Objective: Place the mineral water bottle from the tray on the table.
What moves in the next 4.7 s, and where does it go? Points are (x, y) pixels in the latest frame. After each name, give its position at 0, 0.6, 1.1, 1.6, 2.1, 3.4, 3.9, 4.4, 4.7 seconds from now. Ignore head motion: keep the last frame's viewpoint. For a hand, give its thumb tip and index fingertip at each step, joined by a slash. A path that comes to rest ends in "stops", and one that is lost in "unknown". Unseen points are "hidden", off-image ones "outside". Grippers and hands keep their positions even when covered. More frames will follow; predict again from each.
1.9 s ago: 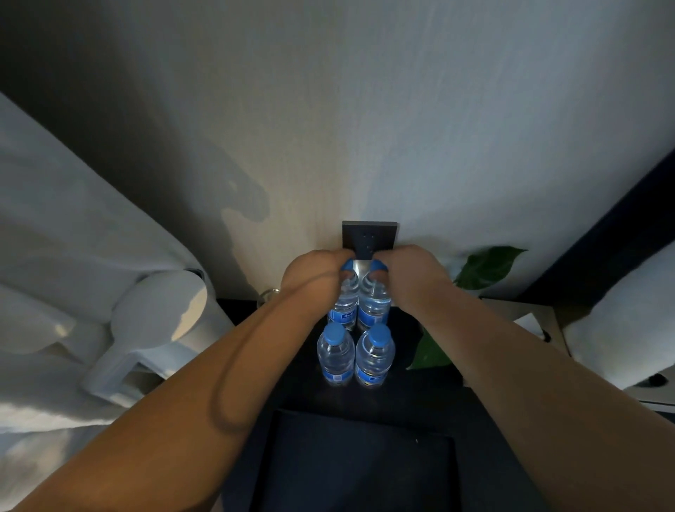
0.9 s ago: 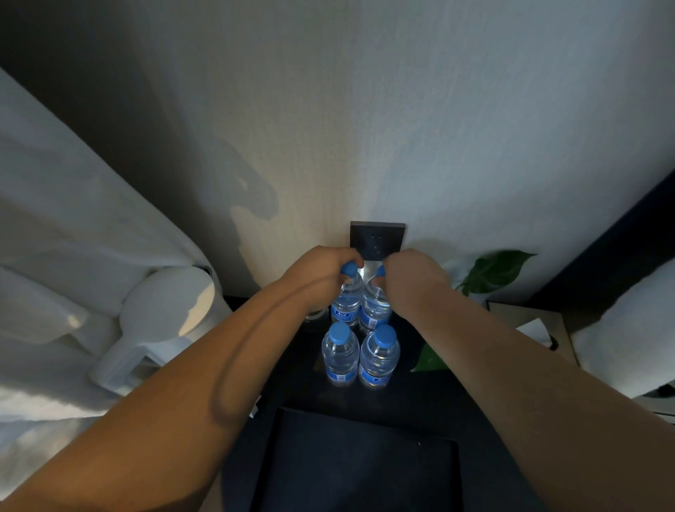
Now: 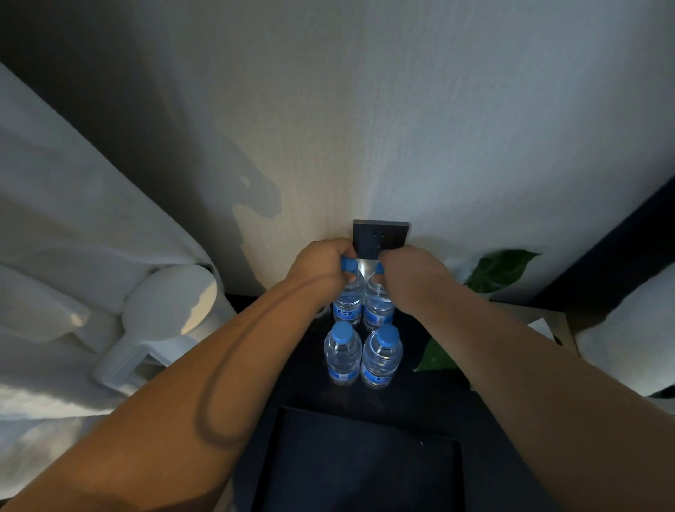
water bottle with blue cap: (343, 354) (343, 354) (343, 354) (343, 354) (343, 354) (343, 354) (346, 356) (347, 338) (347, 335)
water bottle with blue cap: (382, 356) (382, 356) (382, 356) (382, 356) (382, 356) (382, 356) (380, 360) (380, 346) (378, 341)
left hand: (348, 276)/(352, 264) (351, 275)/(353, 264) (353, 274)/(353, 262) (351, 276)/(354, 262) (353, 277)/(355, 262) (357, 304)/(349, 296) (350, 341)/(348, 323) (342, 323)/(344, 311) (336, 320)/(355, 300)
right hand: (382, 274)/(388, 270) (378, 269)/(390, 260) (380, 270)/(395, 267) (374, 266)/(398, 264) (384, 269)/(391, 261) (396, 298)/(402, 301) (378, 341)/(382, 322) (388, 325)/(390, 320) (385, 316)/(385, 309)

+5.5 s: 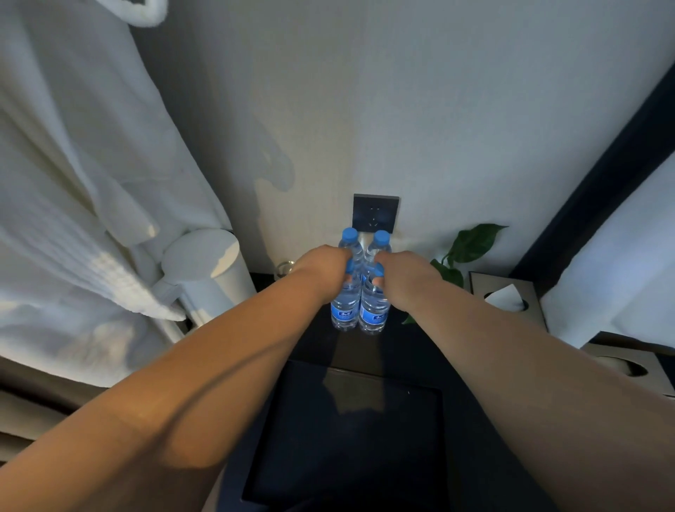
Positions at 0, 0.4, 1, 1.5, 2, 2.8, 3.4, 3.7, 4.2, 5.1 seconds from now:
right hand: (381, 275)/(378, 260) (379, 275)/(380, 259) (379, 274)/(379, 252) (381, 276)/(377, 253) (380, 274)/(377, 251) (380, 275)/(377, 254) (372, 271)/(384, 260) (368, 271)/(382, 257) (376, 267)/(384, 254) (371, 266)/(385, 255)

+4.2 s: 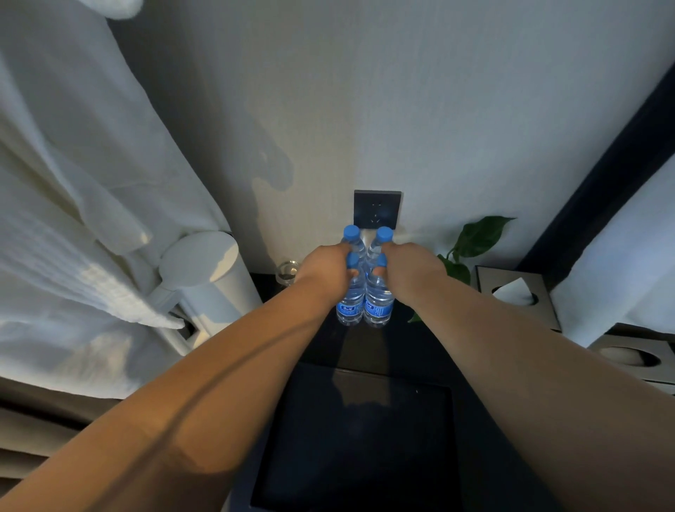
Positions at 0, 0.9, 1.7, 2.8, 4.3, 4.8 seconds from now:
water bottle with blue cap: (351, 293) (350, 294) (350, 293) (350, 292) (350, 282) (351, 280)
left hand: (352, 267)/(348, 255) (351, 267)/(349, 255) (352, 264)/(348, 249) (350, 264)/(346, 253) (361, 309)/(348, 260) (362, 304)/(351, 264)
right hand: (379, 265)/(387, 250) (374, 264)/(388, 252) (378, 266)/(386, 249) (378, 270)/(387, 251) (370, 314)/(384, 276) (373, 313)/(385, 275)

